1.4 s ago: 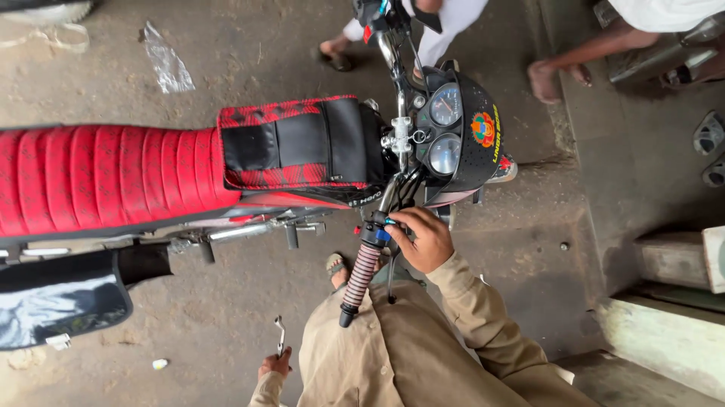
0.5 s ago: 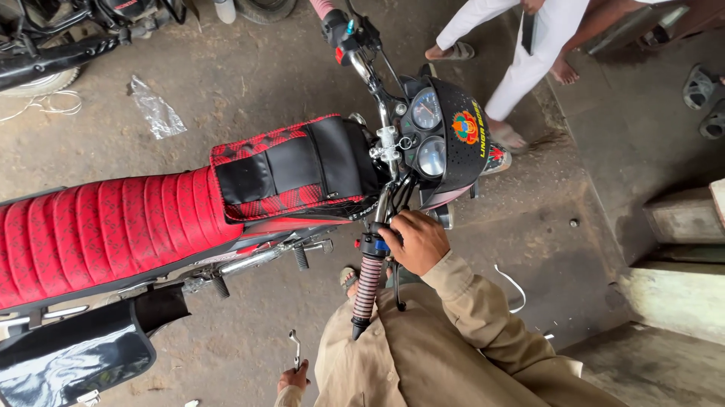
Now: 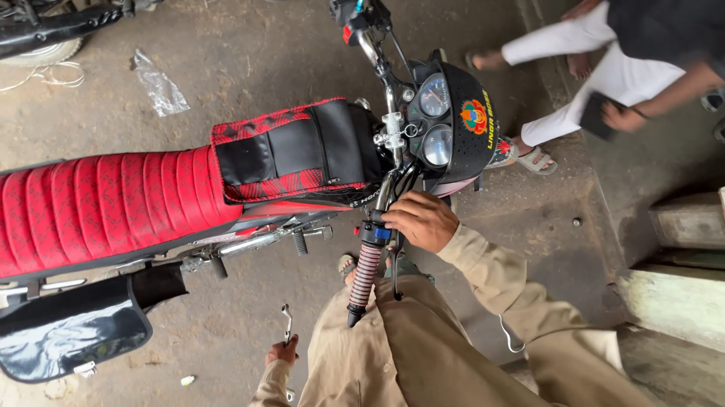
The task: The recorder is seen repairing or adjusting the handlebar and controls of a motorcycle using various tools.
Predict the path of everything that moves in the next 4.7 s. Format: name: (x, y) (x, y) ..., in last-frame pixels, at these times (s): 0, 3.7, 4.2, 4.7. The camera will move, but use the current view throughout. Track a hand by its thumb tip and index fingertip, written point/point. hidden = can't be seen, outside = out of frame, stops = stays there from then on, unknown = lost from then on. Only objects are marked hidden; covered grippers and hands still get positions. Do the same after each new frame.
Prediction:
right hand: (388, 227)/(386, 217) (354, 18)/(343, 14) stops

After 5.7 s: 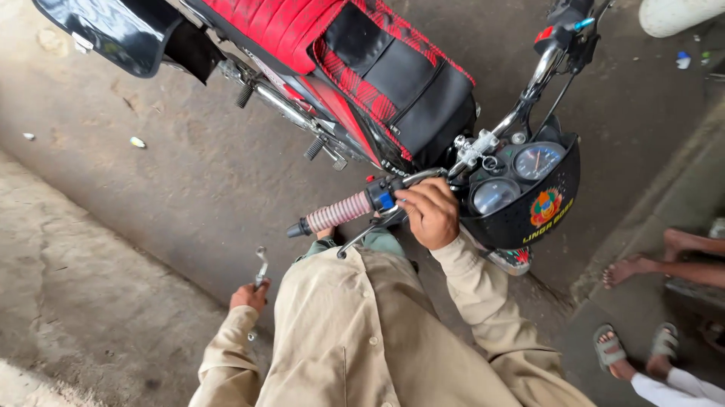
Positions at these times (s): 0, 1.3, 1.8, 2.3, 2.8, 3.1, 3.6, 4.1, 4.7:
silver ring spanner: (261, 277) (262, 274) (265, 273) (268, 265) stops
small turquoise bolt: (400, 202) hidden (416, 181) (418, 185) (417, 188) stops
right hand: (401, 199)/(400, 190) (412, 180)/(423, 186) (412, 184)/(426, 175) (414, 189)/(425, 179) (414, 190)/(420, 177) (415, 188)/(422, 186) (412, 195)/(425, 186) (417, 201)/(417, 190) (419, 197)/(423, 189)

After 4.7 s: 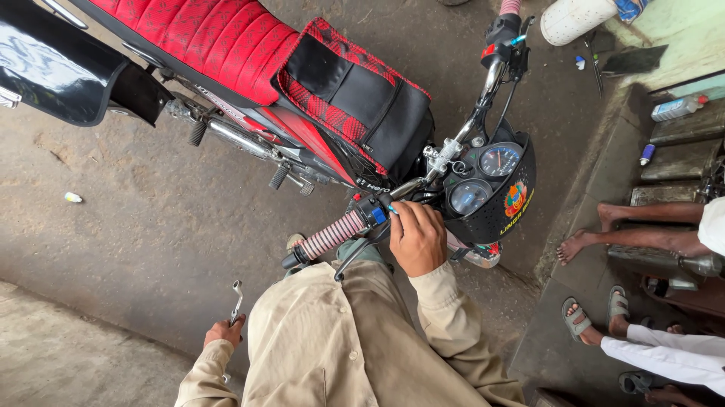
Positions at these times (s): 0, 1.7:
small turquoise bolt: (392, 209) (427, 229)
right hand: (393, 213)/(396, 204) (423, 235)/(433, 220)

